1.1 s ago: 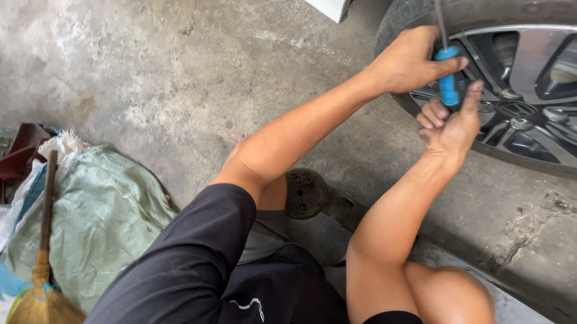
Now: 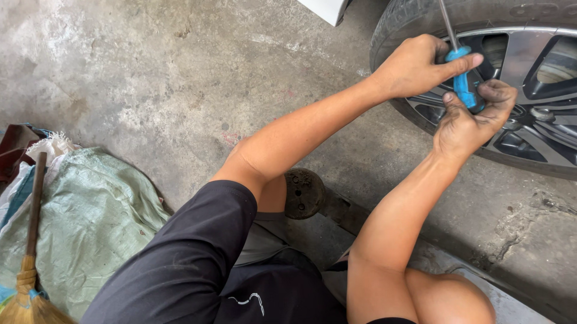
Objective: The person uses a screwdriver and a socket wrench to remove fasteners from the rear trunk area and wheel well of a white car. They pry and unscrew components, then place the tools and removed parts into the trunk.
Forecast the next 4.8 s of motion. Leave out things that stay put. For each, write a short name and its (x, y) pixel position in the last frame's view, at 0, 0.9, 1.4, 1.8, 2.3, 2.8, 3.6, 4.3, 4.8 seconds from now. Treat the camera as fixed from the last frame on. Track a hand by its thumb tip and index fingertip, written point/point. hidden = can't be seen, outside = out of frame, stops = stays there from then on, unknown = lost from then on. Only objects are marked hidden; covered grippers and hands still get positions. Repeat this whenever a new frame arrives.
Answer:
blue-handled screwdriver: (458, 56) (456, 60) (457, 58) (446, 57) (432, 48) (435, 47) (430, 48) (432, 49) (440, 45)
thin metal socket wrench: hidden hidden hidden hidden hidden hidden hidden (394, 74) (401, 29)
left hand: (473, 65)/(436, 77) (477, 66)/(437, 79) (474, 65)/(443, 70) (461, 64)/(435, 61) (451, 62)/(427, 63) (453, 63)/(427, 70) (449, 62)/(423, 71) (449, 64)/(434, 63) outside
right hand: (448, 93)/(480, 88) (484, 103)/(478, 89) (450, 96)/(484, 88) (473, 92)/(466, 86) (476, 90)/(442, 86) (462, 94)/(460, 82) (484, 83)/(443, 92) (480, 92)/(447, 88) (460, 101)/(477, 93)

